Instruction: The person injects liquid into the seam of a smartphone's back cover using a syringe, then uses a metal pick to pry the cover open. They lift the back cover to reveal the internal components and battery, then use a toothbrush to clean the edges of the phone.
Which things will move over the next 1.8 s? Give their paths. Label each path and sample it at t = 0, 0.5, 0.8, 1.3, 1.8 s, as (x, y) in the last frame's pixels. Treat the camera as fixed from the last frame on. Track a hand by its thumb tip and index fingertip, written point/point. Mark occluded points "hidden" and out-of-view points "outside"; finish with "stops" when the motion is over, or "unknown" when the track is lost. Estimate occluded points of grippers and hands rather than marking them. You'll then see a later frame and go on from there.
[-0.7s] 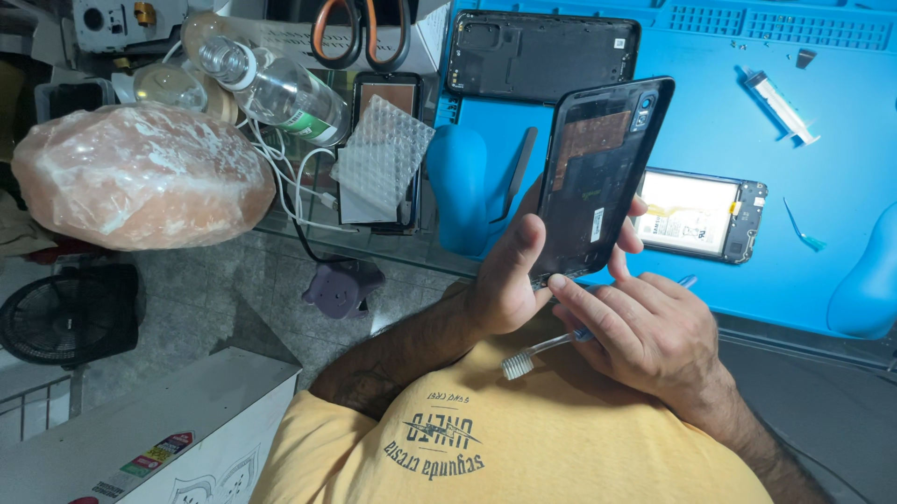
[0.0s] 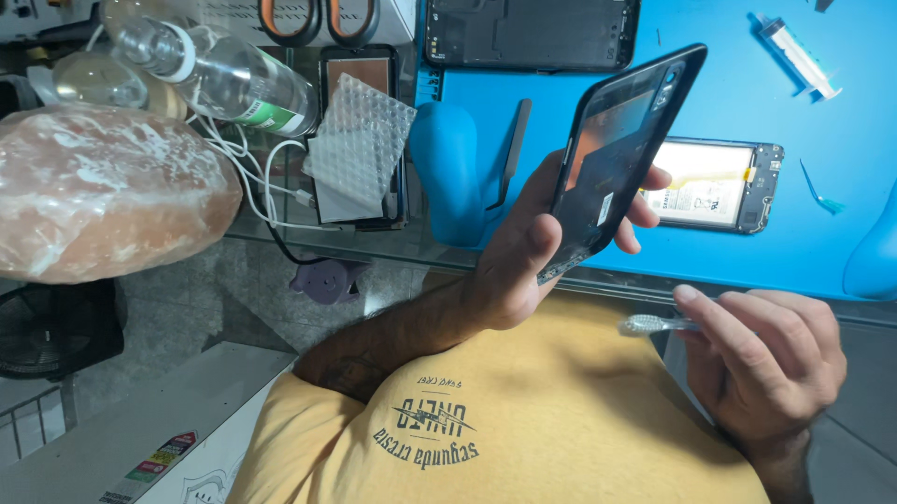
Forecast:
black phone back cover: (617, 157) (601, 159) (599, 161) (600, 179) (594, 183)
clear and blue toothbrush: (681, 325) (672, 284) (646, 277) (629, 262) (613, 277)
left hand: (546, 225)/(629, 178) (537, 244)/(608, 167) (546, 262)/(600, 149) (548, 275)/(610, 178) (537, 275)/(610, 183)
right hand: (685, 325)/(686, 293) (704, 291)/(686, 275) (678, 285)/(661, 273) (681, 276)/(642, 264) (671, 291)/(631, 278)

